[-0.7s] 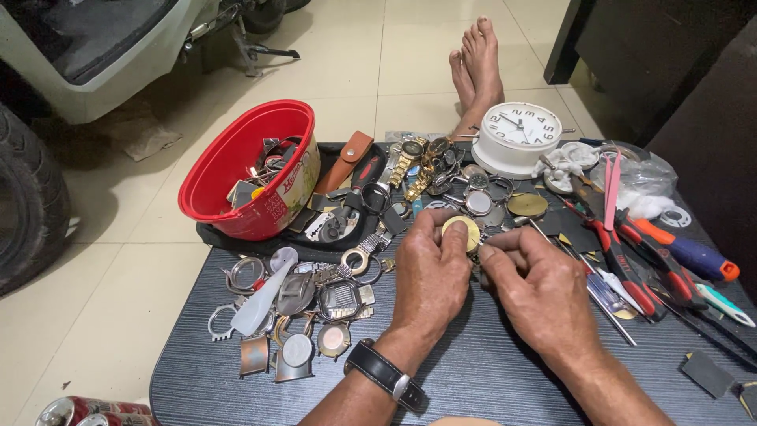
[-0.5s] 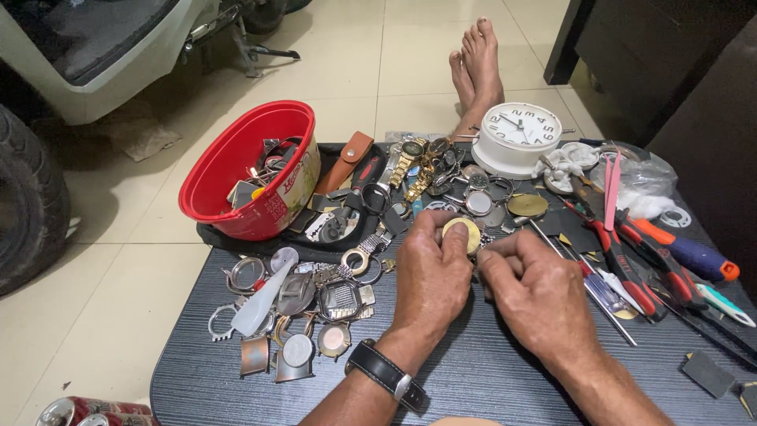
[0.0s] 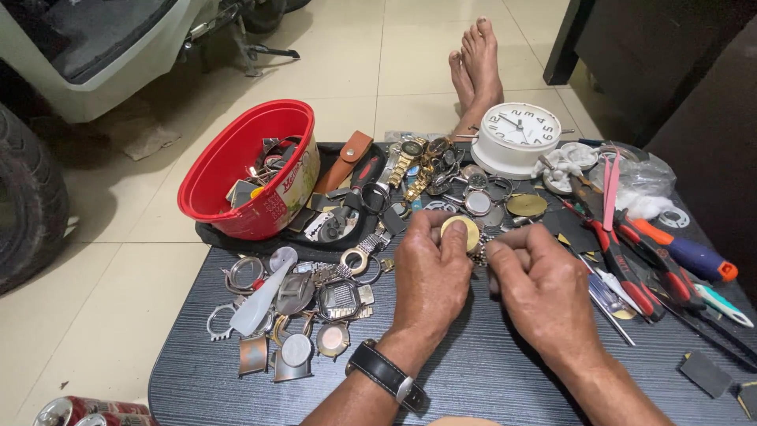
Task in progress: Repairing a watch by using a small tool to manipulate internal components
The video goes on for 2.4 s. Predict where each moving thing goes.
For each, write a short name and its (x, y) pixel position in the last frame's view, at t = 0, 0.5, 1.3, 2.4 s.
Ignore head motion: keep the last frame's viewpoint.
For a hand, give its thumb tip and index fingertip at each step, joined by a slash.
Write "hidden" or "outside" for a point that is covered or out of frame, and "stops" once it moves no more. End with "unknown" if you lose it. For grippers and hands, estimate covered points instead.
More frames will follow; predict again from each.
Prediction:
left hand: (457, 229)/(455, 223) (464, 236)/(465, 225) (468, 236)/(467, 234) (463, 231)/(464, 228)

